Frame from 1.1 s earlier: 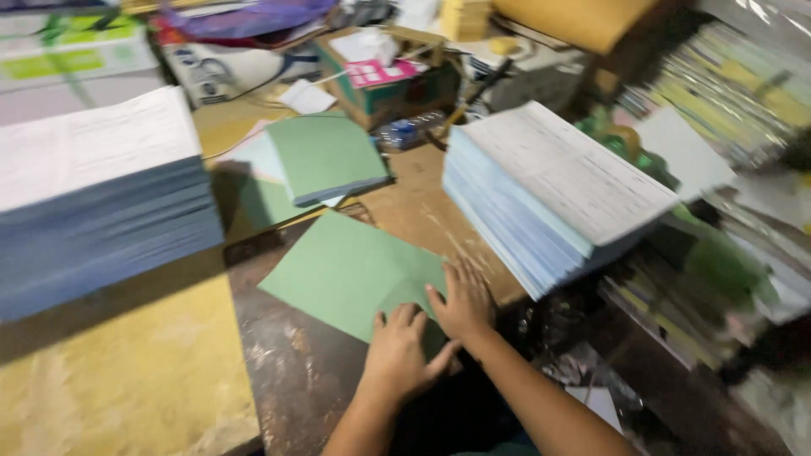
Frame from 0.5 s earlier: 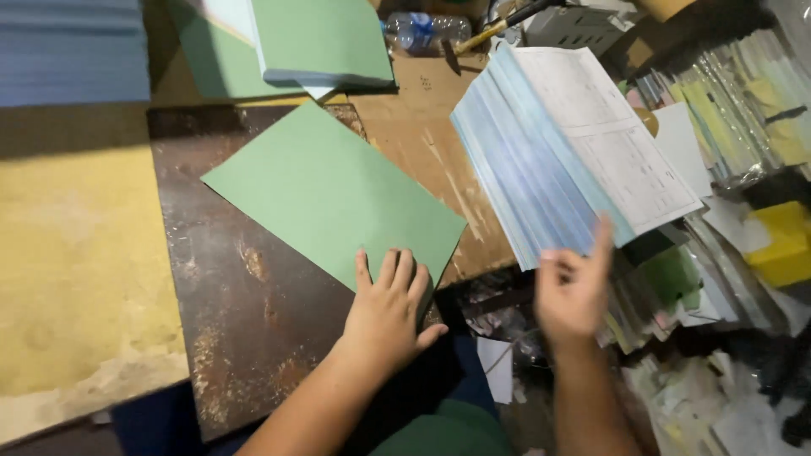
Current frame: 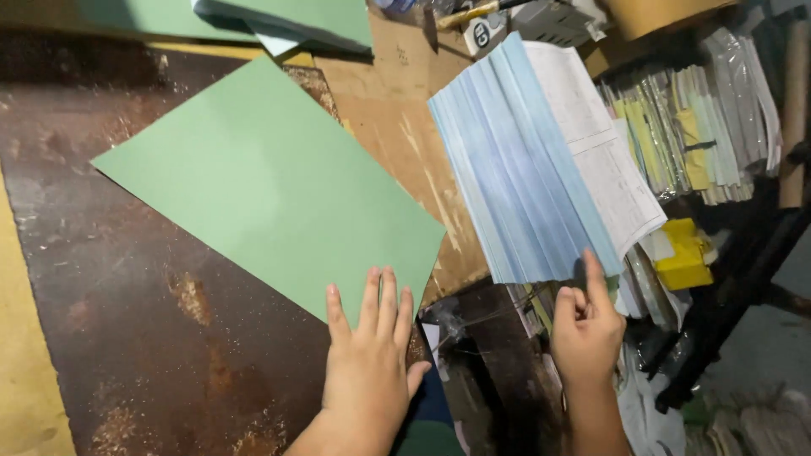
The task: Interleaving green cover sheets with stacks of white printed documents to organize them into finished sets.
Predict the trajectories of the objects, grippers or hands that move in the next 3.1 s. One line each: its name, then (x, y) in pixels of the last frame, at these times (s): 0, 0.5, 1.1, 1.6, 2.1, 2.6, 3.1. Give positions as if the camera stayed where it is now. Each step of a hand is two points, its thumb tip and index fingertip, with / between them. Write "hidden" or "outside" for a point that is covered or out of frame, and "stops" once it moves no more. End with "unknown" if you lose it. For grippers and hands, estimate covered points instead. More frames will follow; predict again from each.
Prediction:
right hand: (571, 292)/(590, 253) (553, 292)/(569, 254) (543, 291)/(549, 255) (527, 292)/(529, 257) (516, 290)/(512, 259) (504, 289)/(498, 260) (503, 289)/(497, 259)

